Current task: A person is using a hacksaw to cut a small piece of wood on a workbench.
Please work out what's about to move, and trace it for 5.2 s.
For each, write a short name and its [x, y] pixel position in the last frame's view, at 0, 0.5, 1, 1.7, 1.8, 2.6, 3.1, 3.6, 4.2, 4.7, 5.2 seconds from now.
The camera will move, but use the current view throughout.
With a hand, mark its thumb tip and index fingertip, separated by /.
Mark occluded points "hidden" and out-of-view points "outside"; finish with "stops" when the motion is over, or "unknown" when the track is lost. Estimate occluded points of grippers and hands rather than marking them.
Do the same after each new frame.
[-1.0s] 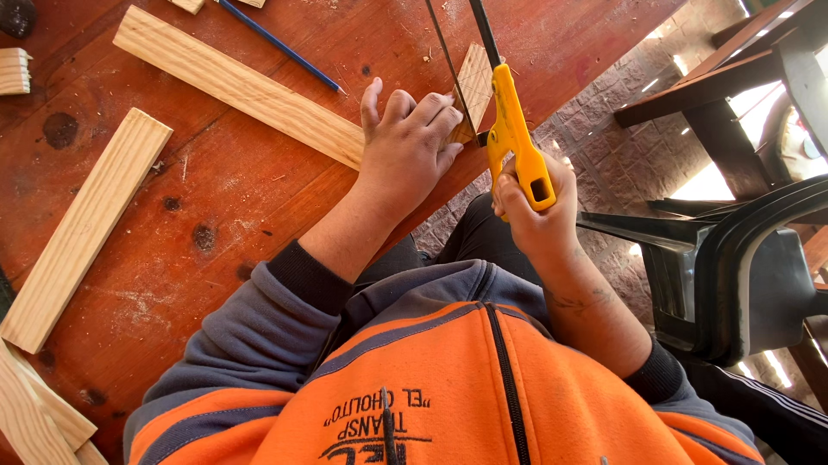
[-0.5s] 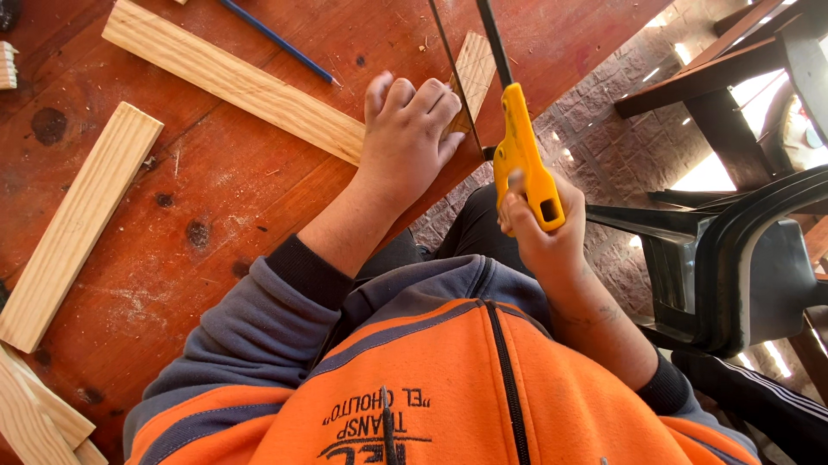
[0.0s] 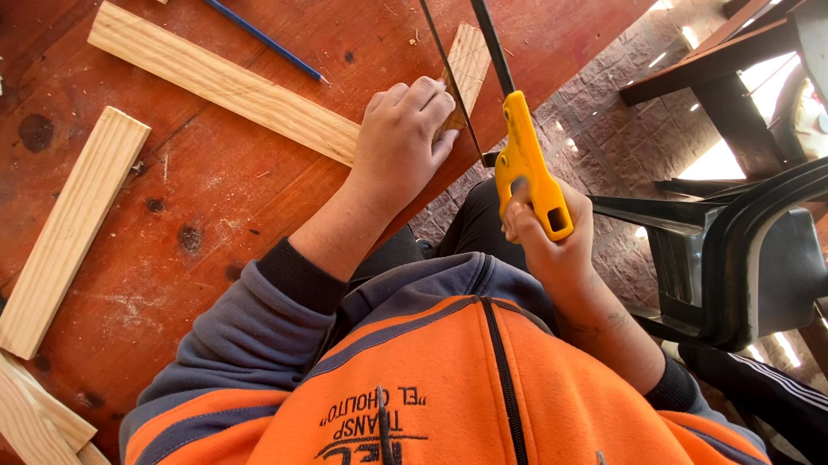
hacksaw with yellow handle: [512, 111] [514, 123] [506, 89] [529, 113] [533, 112] [495, 131] [493, 134] [491, 124] [494, 114] [541, 117] [560, 109]
short angle-cut wood piece: [464, 72] [464, 73] [463, 74] [437, 40] [416, 13] [429, 17] [431, 19] [435, 23] [444, 35] [331, 93] [434, 105]
long pine plank: [238, 90] [238, 90] [238, 90] [238, 90] [238, 90] [238, 90] [238, 90] [238, 90] [238, 90] [183, 82] [161, 91]
left hand: [452, 132]/[452, 107] [452, 130]/[449, 105] [452, 133]/[449, 101] [406, 77]/[411, 43] [404, 64]/[395, 32] [422, 60]/[416, 82] [419, 58]/[418, 80] [423, 60]/[422, 83] [427, 74]/[434, 95] [321, 124]/[311, 125] [413, 130]/[403, 113]
right hand: [517, 206]/[517, 217] [518, 219]/[517, 236] [508, 184]/[510, 195] [533, 237]/[533, 229] [534, 237]/[534, 228] [517, 233]/[524, 240] [511, 231]/[517, 238] [502, 219]/[508, 231] [504, 208]/[506, 220] [546, 240]/[544, 235] [575, 242]/[570, 240]

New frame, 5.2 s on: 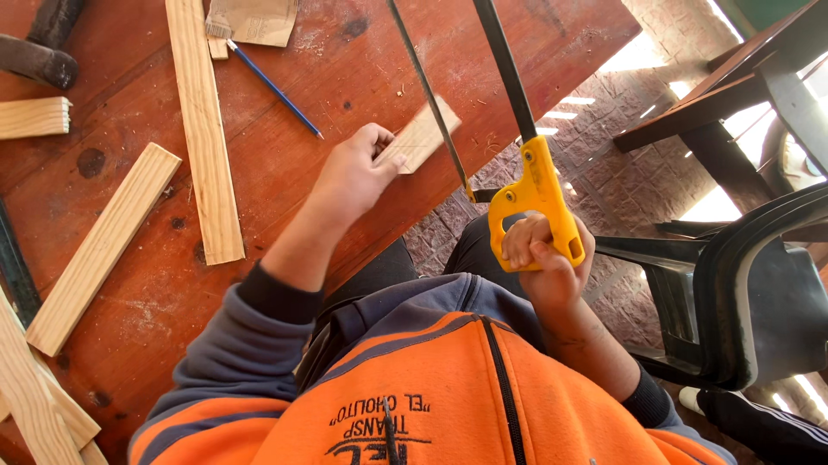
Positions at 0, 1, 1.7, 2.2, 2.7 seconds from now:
hacksaw with yellow handle: [515, 139] [469, 145] [461, 168] [449, 183] [430, 191]
short angle-cut wood piece: [417, 139] [397, 132] stops
left hand: [400, 162]/[393, 147] [246, 21]/[263, 6] [243, 67]/[252, 93] [197, 125]/[214, 158] [168, 127]/[199, 159]
right hand: [535, 253]/[533, 253] [549, 256]/[551, 255] [574, 267]/[573, 263] [575, 257]/[574, 256] [553, 260]/[546, 252]

